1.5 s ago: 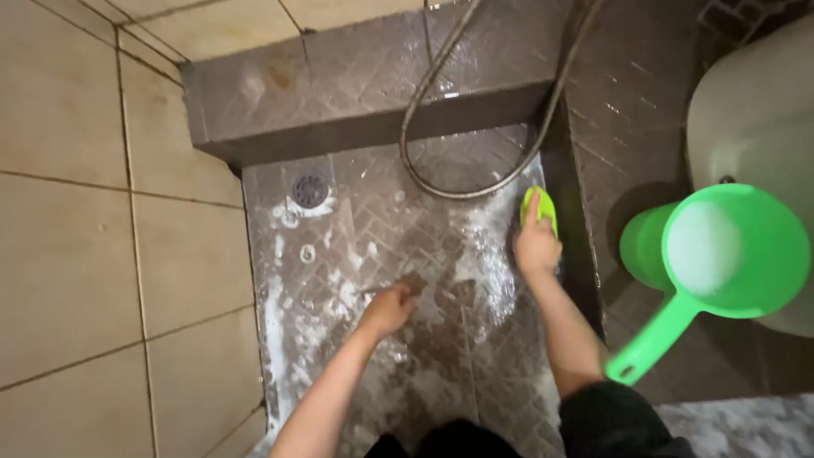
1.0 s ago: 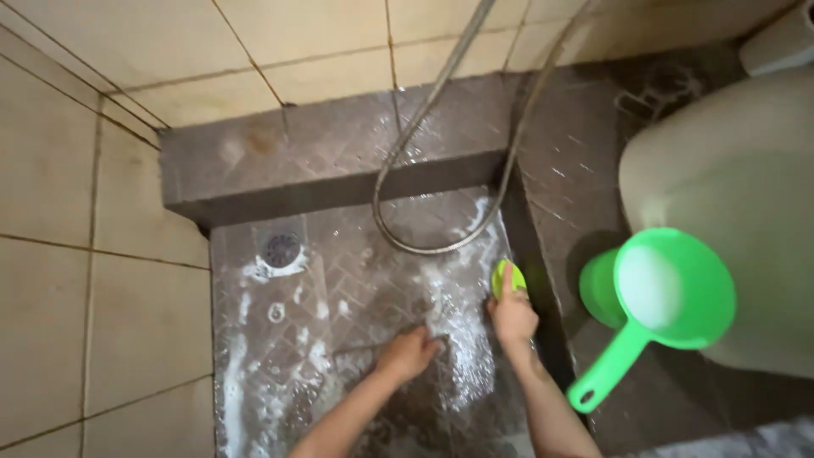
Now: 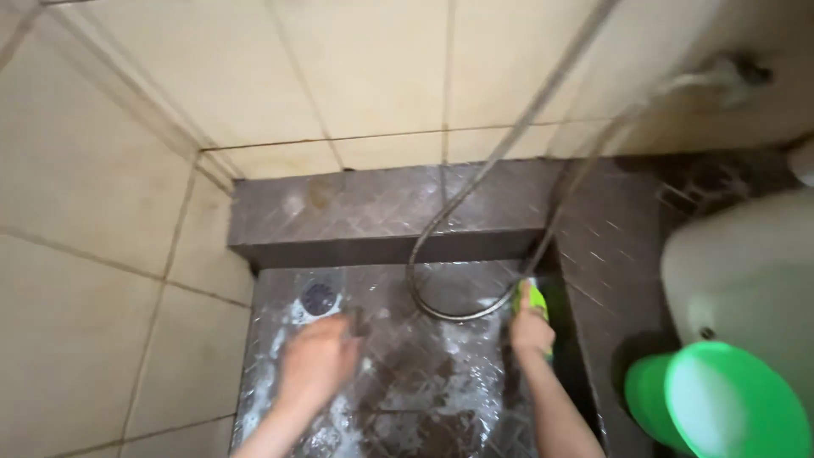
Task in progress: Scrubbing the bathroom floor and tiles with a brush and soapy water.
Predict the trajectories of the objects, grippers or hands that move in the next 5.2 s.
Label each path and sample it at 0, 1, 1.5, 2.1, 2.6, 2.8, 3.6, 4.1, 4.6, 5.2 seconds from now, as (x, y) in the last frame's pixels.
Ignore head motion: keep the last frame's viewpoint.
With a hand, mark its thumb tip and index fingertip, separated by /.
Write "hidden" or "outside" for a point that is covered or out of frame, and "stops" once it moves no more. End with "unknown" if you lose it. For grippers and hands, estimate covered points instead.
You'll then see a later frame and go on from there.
lime green scrub brush: (530, 303) (498, 329) (531, 356) (494, 347) (528, 305) (446, 286) (402, 330) (428, 326) (467, 313) (496, 362)
metal shower hose: (455, 318) (455, 318) (451, 277) (424, 234) (420, 213) (427, 236) (478, 238) stops
left hand: (353, 342)/(345, 323) (444, 359)/(448, 323) (416, 272)/(401, 270) (365, 192)/(356, 192) (383, 219)/(369, 191) (384, 225)/(367, 195) (368, 296)/(363, 283) (415, 333)/(418, 316) (465, 322)/(465, 305) (493, 355)/(492, 345)
right hand: (516, 319)/(532, 284) (492, 359)/(505, 314) (516, 377)/(539, 341) (486, 373)/(503, 332) (514, 319)/(546, 286) (455, 294)/(468, 281) (419, 325)/(405, 300) (428, 340)/(425, 326) (463, 330)/(466, 299) (510, 369)/(509, 339)

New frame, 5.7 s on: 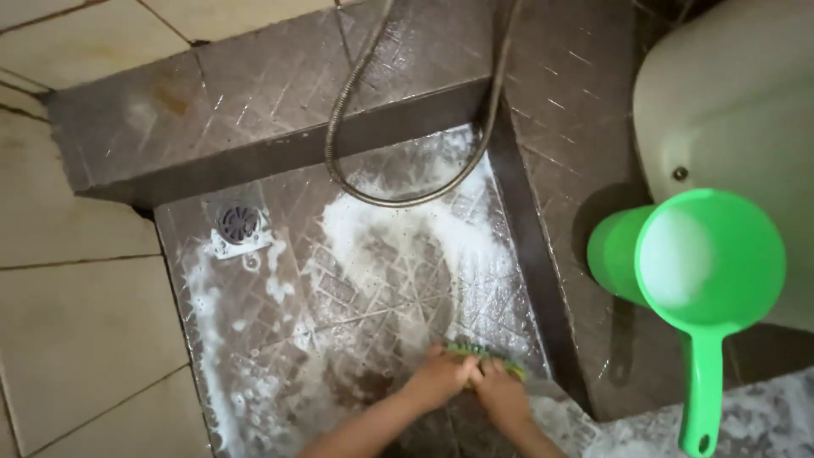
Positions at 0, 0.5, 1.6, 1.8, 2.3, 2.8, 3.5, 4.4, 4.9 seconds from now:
lime green scrub brush: (485, 360) (531, 347) (346, 360) (294, 254) (270, 359) (266, 400) (201, 317) (193, 392) (194, 439)
left hand: (470, 342)/(476, 321) (525, 368)/(529, 359) (276, 352)/(271, 333) (231, 363)/(227, 350) (188, 404)/(178, 391) (237, 399)/(224, 377) (187, 346)/(185, 344) (220, 387)/(190, 381) (215, 419)/(196, 434)
right hand: (483, 354)/(477, 336) (515, 347)/(516, 326) (366, 358)/(358, 334) (293, 277)/(307, 257) (275, 318)/(278, 291) (264, 387)/(256, 374) (212, 331)/(227, 297) (278, 318)/(275, 292) (266, 322)/(254, 251)

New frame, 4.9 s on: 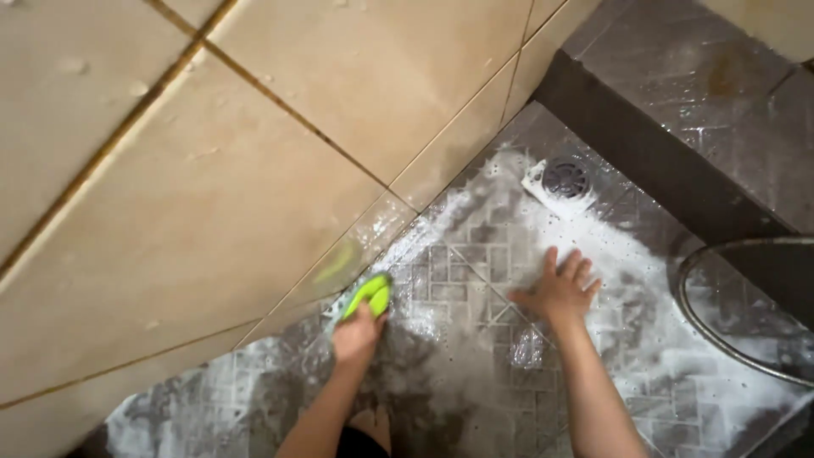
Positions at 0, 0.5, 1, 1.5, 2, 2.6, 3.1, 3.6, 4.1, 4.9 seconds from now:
lime green scrub brush: (366, 300) (419, 256) (445, 212) (478, 182) (490, 179) (505, 213) (521, 165) (519, 214) (509, 331) (522, 368)
left hand: (390, 304)/(369, 298) (430, 271)/(416, 256) (447, 227)/(443, 222) (489, 206)/(475, 196) (504, 196)/(489, 188) (522, 209)/(512, 180) (516, 179)/(508, 167) (529, 234)/(513, 215) (520, 351)/(505, 324) (516, 285)/(511, 267)
right hand: (509, 295)/(557, 246) (516, 317)/(551, 257) (518, 318)/(551, 258) (517, 323)/(550, 263) (522, 313)/(553, 258) (524, 325)/(555, 268) (524, 322)/(556, 267) (526, 310)/(558, 257) (570, 350)/(610, 289) (596, 357)/(622, 289)

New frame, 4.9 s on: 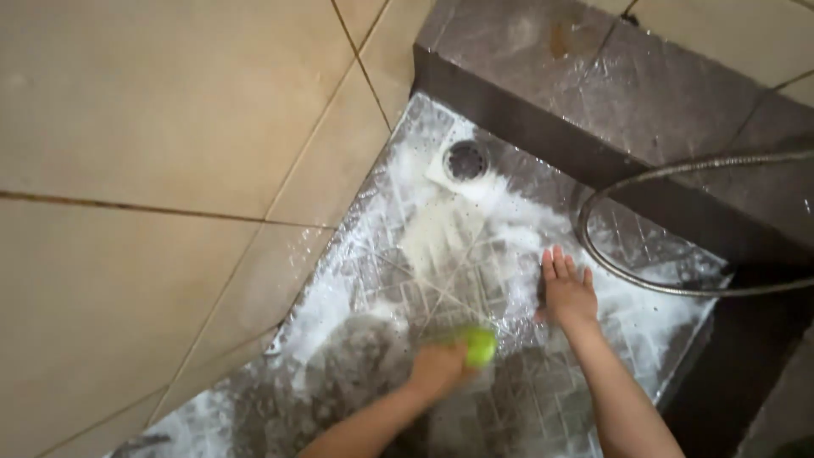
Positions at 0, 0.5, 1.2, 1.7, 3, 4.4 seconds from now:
lime green scrub brush: (471, 346) (425, 266) (372, 225) (345, 265) (286, 359) (526, 181)
left hand: (450, 268)/(442, 253) (433, 286)/(419, 255) (389, 230)/(372, 219) (364, 250)/(363, 243) (297, 359)/(286, 356) (547, 198)/(519, 192)
right hand: (539, 317)/(549, 248) (524, 308)/(559, 241) (514, 292)/(548, 227) (524, 293)/(551, 229) (509, 299)/(552, 231) (519, 306)/(563, 244)

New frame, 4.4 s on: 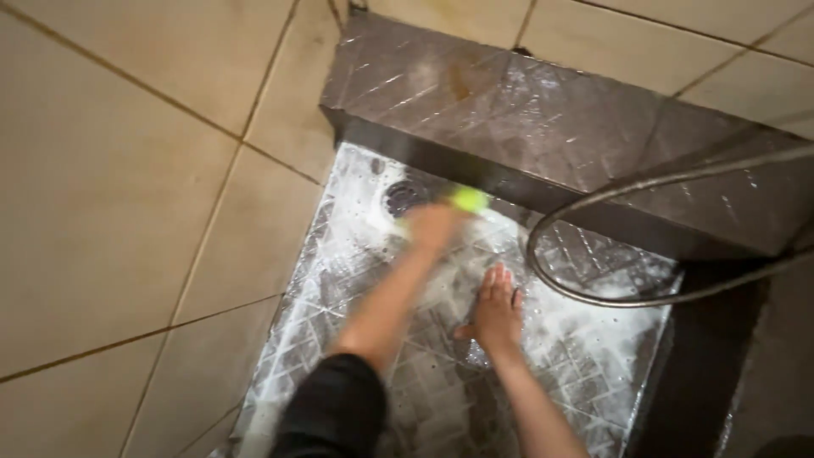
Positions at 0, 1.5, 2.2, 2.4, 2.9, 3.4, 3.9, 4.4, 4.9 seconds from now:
lime green scrub brush: (455, 205) (390, 232) (435, 337) (501, 380) (461, 399) outside outside (349, 434) (397, 421)
left hand: (477, 221)/(451, 216) (413, 243)/(389, 234) (452, 324)/(429, 321) (512, 370)/(511, 352) (480, 396)/(464, 370) outside/(347, 453) outside (359, 426)/(357, 407) (401, 426)/(405, 398)
right hand: (457, 336)/(495, 268) (471, 335)/(515, 266) (516, 382)/(535, 356) outside/(597, 440) outside outside outside outside outside

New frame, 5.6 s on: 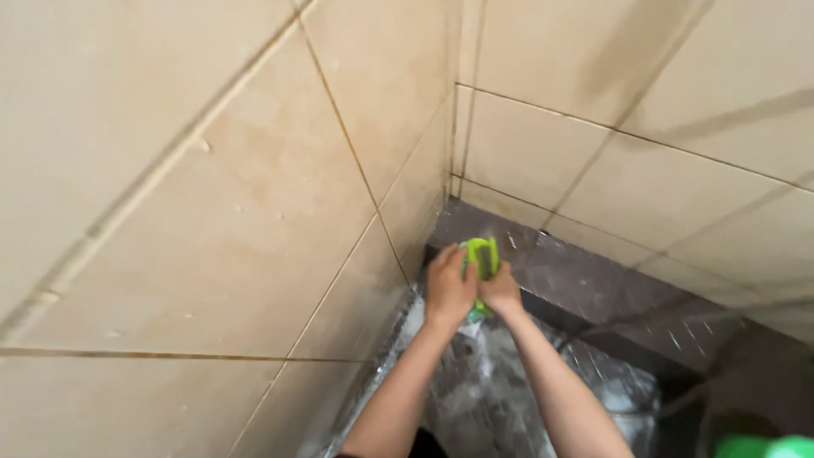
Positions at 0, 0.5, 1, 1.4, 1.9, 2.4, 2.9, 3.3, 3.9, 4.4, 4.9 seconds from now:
lime green scrub brush: (480, 267) (448, 222) (436, 202) (423, 249) (430, 225) (419, 228) (421, 227) (420, 219) (424, 233) (426, 239) (427, 231)
left hand: (471, 263)/(464, 248) (404, 271)/(404, 255) (423, 251)/(423, 237) (415, 93)/(429, 54) (420, 87)/(432, 52) (410, 91)/(427, 59) (408, 91)/(427, 67) (401, 89)/(423, 67) (404, 84)/(428, 59) (400, 81)/(424, 58) (405, 89)/(421, 55)
right hand: (477, 274)/(498, 259) (442, 227)/(471, 212) (423, 216)/(448, 199) (420, 247)/(445, 220) (420, 247)/(447, 218) (409, 236)/(434, 208) (414, 231)/(447, 207) (411, 234)/(442, 205) (415, 238)/(446, 207) (417, 253)/(448, 220) (418, 239)/(446, 213)

